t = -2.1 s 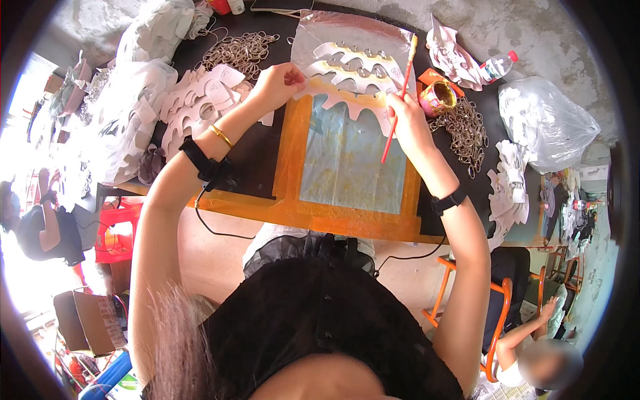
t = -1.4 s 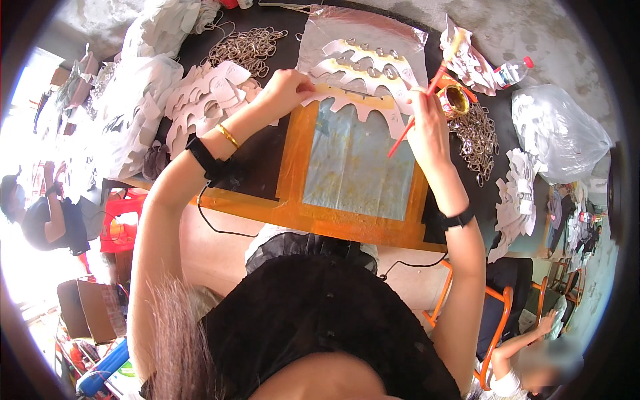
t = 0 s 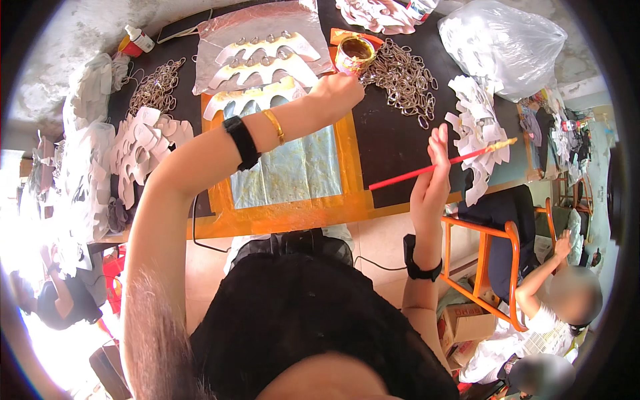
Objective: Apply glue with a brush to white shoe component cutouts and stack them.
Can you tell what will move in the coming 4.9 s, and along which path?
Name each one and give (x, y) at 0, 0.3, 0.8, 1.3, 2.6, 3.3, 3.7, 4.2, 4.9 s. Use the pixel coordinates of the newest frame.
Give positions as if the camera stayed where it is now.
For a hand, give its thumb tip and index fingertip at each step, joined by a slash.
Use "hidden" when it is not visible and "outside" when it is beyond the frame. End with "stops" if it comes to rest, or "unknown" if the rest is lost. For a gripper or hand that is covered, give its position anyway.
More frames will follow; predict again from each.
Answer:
red-handled glue brush: (443, 164) (441, 166) (424, 85) (353, 64) (359, 71) (358, 73) (359, 73) (381, 79) (441, 172)
metal ring: hidden hidden (278, 72) (279, 83) (289, 81) (287, 84) (285, 83) (288, 82) (282, 78)
left hand: (338, 100)/(344, 99) (349, 94)/(352, 93) (274, 70)/(273, 64) (281, 77)/(277, 75) (288, 75)/(283, 75) (287, 79)/(288, 75) (286, 78)/(287, 74) (291, 82)/(290, 79) (396, 108)/(399, 101)
right hand: (432, 170)/(430, 136) (422, 175)/(413, 150) (392, 99)/(380, 65) (309, 83)/(300, 70) (313, 86)/(311, 81) (313, 88)/(311, 81) (313, 89)/(310, 81) (328, 88)/(325, 78) (394, 162)/(392, 155)

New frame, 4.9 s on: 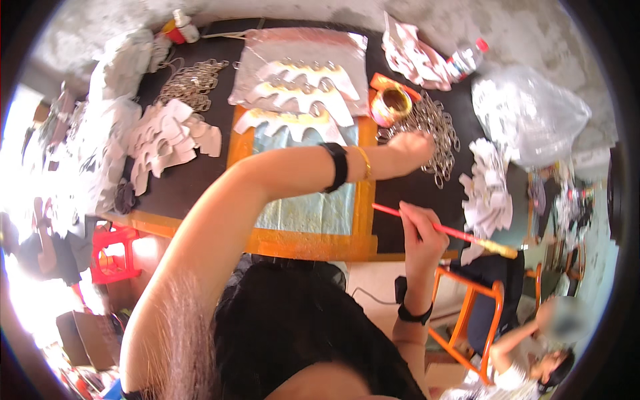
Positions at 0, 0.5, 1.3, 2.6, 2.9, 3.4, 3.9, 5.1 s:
red-handled glue brush: (445, 229) (445, 226) (420, 211) (429, 229) (429, 231) (376, 119) (337, 117) (340, 129)
metal ring: hidden hidden hidden hidden hidden (277, 100) (282, 112) (289, 113)
left hand: (414, 156)/(418, 149) (403, 143)/(399, 134) (299, 107)/(298, 104) (374, 134)/(377, 133) (382, 136)/(387, 133) (275, 94)/(277, 91) (285, 104)/(287, 102) (288, 101)/(289, 97)
right hand: (404, 212)/(404, 206) (404, 209)/(405, 202) (374, 200)/(371, 191) (382, 214)/(382, 206) (385, 215)/(385, 207) (318, 139)/(315, 126) (297, 129)/(285, 122) (305, 133)/(294, 126)

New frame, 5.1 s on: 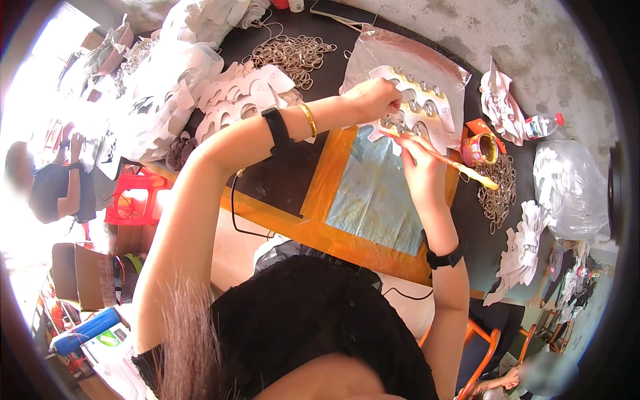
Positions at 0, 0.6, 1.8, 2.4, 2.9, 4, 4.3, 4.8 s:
red-handled glue brush: (439, 157) (430, 154) (476, 272) (455, 159) (439, 145) (445, 187) (428, 175) (422, 173)
left hand: (391, 108)/(391, 104) (384, 116)/(386, 115) (456, 182)/(459, 180) (301, 87)/(309, 79) (308, 83)/(313, 76) (352, 152)/(365, 145) (351, 149)/(365, 141) (357, 153)/(364, 143)
right hand: (404, 148)/(399, 138) (398, 149)/(392, 140) (450, 255)/(449, 246) (415, 155)/(410, 148) (400, 142)/(395, 134) (435, 156)/(431, 159) (415, 157)/(418, 158) (411, 158)/(414, 158)

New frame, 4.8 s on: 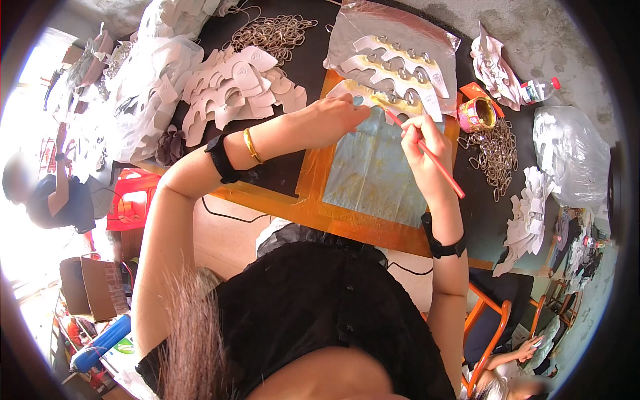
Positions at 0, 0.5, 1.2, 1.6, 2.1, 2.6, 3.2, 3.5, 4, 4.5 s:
red-handled glue brush: (419, 143) (424, 143) (398, 164) (394, 164) (433, 140) (463, 115) (437, 112) (437, 122) (436, 125) (435, 128)
left hand: (349, 129)/(356, 117) (352, 125)/(355, 120) (349, 125)/(356, 118) (345, 126)/(355, 120) (347, 123)/(354, 118) (362, 93)/(358, 83) (377, 84)/(376, 79) (377, 89)/(378, 84) (377, 89)/(378, 84) (375, 81)/(375, 76)
right hand: (406, 129)/(409, 128) (411, 128)/(414, 128) (392, 152)/(392, 145) (391, 160)/(389, 151) (419, 157)/(412, 135) (453, 124)/(458, 92) (400, 109)/(394, 98) (398, 114)/(393, 104) (399, 116)/(393, 107) (400, 120)/(395, 110)

